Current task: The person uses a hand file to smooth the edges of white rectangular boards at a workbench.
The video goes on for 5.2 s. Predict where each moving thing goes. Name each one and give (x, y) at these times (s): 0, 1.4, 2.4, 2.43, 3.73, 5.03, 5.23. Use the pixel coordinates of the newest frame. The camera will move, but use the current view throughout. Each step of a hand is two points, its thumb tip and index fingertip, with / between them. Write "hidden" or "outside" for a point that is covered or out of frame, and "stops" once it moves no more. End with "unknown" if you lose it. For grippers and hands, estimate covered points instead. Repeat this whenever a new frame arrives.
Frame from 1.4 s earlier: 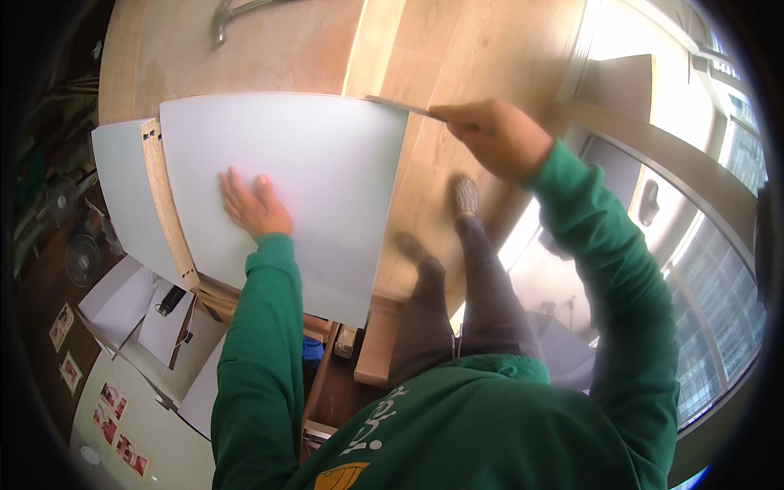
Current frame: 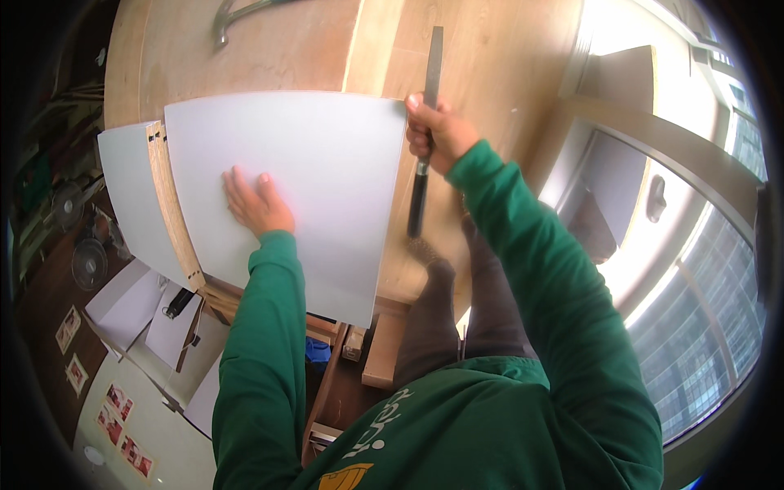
flat metal hand file with black handle: (426, 129) (457, 161) (452, 150) (455, 157) (443, 132) (446, 96) (447, 98)
right hand: (403, 102)/(411, 107) (455, 168)/(462, 179) (448, 151)/(458, 168) (450, 153)/(460, 170) (442, 135)/(454, 157) (447, 105)/(469, 107) (448, 109)/(473, 116)

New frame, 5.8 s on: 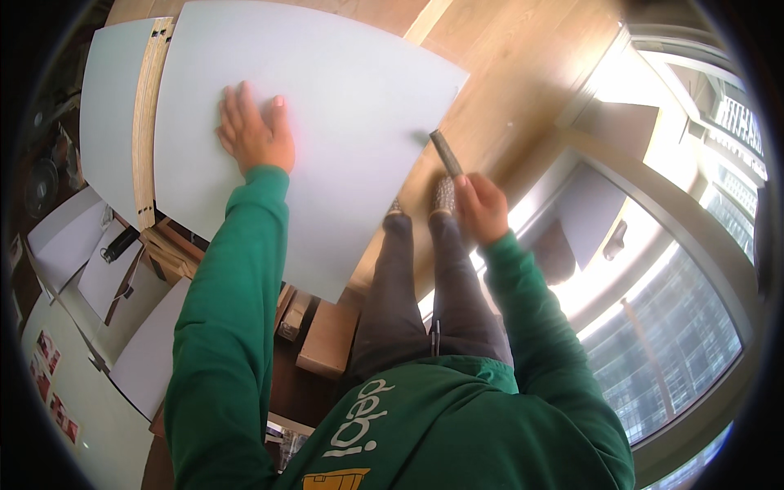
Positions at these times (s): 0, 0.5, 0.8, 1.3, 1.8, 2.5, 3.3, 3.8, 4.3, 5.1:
flat metal hand file with black handle: (457, 175) (454, 169) (448, 160) (453, 162) (456, 111) (419, 199) (426, 180) (423, 193) (432, 152) (447, 119)
right hand: (459, 173)/(458, 192) (454, 166)/(453, 187) (450, 157)/(452, 182) (457, 151)/(456, 175) (458, 121)/(458, 150) (428, 195)/(437, 210) (426, 183)/(427, 204) (425, 196)/(423, 211) (431, 156)/(434, 181) (448, 122)/(443, 145)

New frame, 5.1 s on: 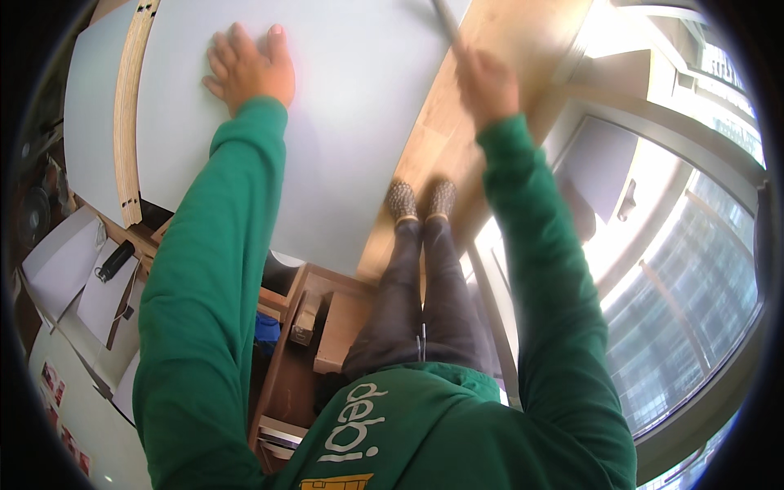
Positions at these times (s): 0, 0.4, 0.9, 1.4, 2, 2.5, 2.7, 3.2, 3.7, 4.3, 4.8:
flat metal hand file with black handle: (457, 44) (425, 174) (426, 105) (428, 115) (434, 113) (429, 116) (418, 180) (414, 194) (419, 139) (407, 195) (389, 254)
right hand: (460, 43)/(455, 75) (427, 178)/(435, 202) (428, 116)/(431, 144) (429, 119)/(428, 147) (433, 117)/(438, 142) (431, 120)/(429, 152) (419, 184)/(428, 202) (416, 188)/(419, 203) (420, 141)/(423, 167) (412, 192)/(418, 209) (388, 257)/(399, 265)

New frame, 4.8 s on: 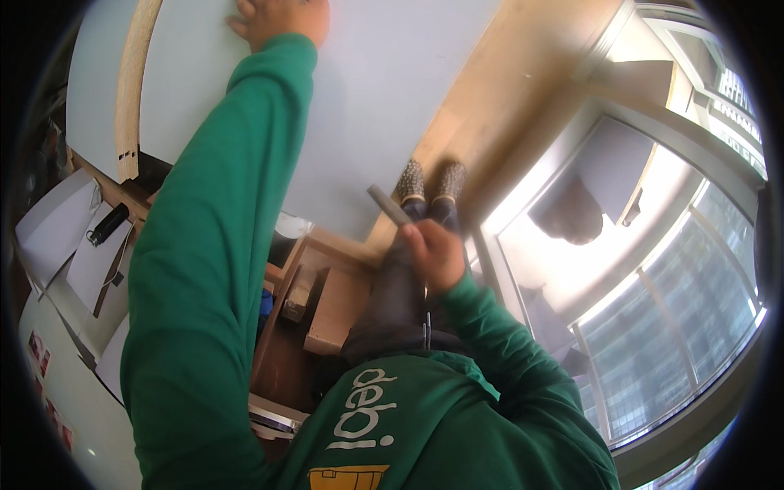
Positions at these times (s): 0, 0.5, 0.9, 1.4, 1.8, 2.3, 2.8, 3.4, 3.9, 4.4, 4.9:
flat metal hand file with black handle: (405, 223) (411, 170) (423, 155) (407, 212) (414, 196) (422, 139) (423, 160) (386, 234) (424, 226) (408, 184) (411, 216)
right hand: (404, 226)/(414, 236) (413, 175)/(419, 191) (423, 160)/(429, 182) (408, 210)/(413, 220) (418, 194)/(420, 214) (423, 148)/(427, 172) (425, 163)/(430, 184) (391, 236)/(399, 245) (424, 235)/(429, 239) (411, 196)/(416, 207) (411, 220)/(415, 224)

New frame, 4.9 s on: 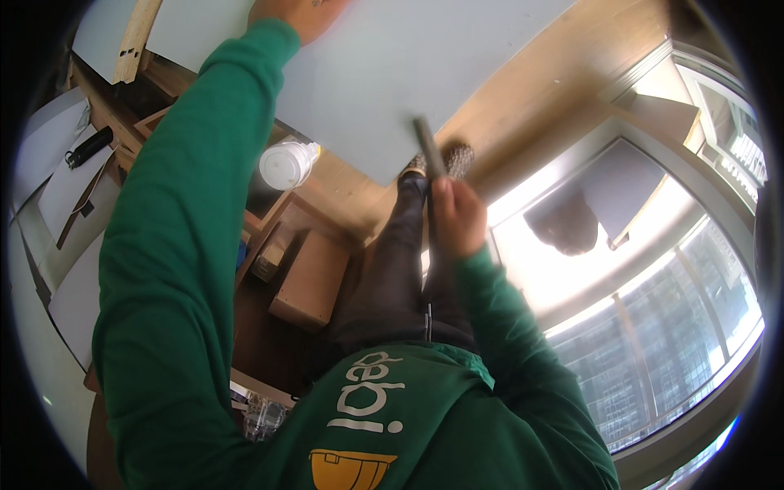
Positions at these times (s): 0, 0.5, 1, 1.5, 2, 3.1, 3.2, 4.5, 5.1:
flat metal hand file with black handle: (439, 174) (454, 148) (465, 109) (433, 174) (398, 209) (426, 193) (425, 186) (439, 139) (421, 174)
right hand: (440, 177)/(439, 185) (451, 156)/(447, 175) (462, 115)/(454, 139) (437, 174)/(438, 192) (399, 216)/(408, 226) (425, 194)/(426, 210) (424, 188)/(425, 205) (432, 151)/(428, 175) (431, 171)/(429, 190)

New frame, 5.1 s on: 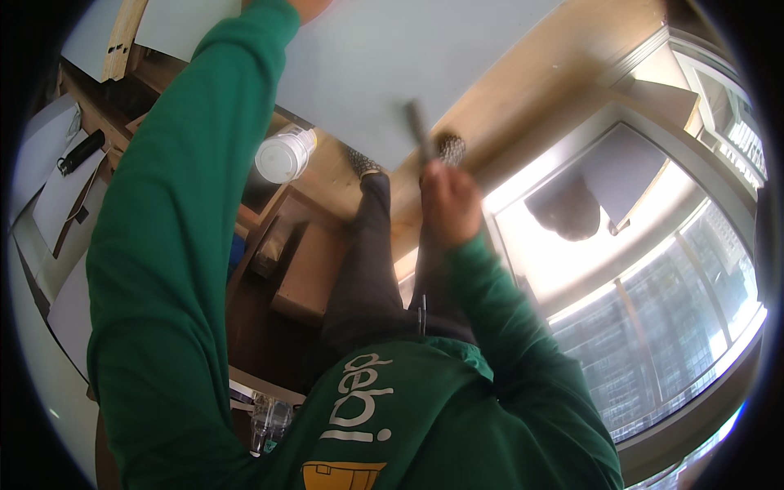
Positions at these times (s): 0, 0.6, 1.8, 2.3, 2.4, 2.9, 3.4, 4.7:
flat metal hand file with black handle: (429, 158) (474, 120) (421, 189) (408, 175) (410, 168) (416, 186) (416, 152) (415, 180)
right hand: (439, 154)/(436, 175) (465, 122)/(455, 148) (418, 191)/(428, 206) (410, 180)/(420, 197) (410, 174)/(420, 193) (413, 183)/(422, 203) (414, 162)/(422, 183) (418, 173)/(415, 190)

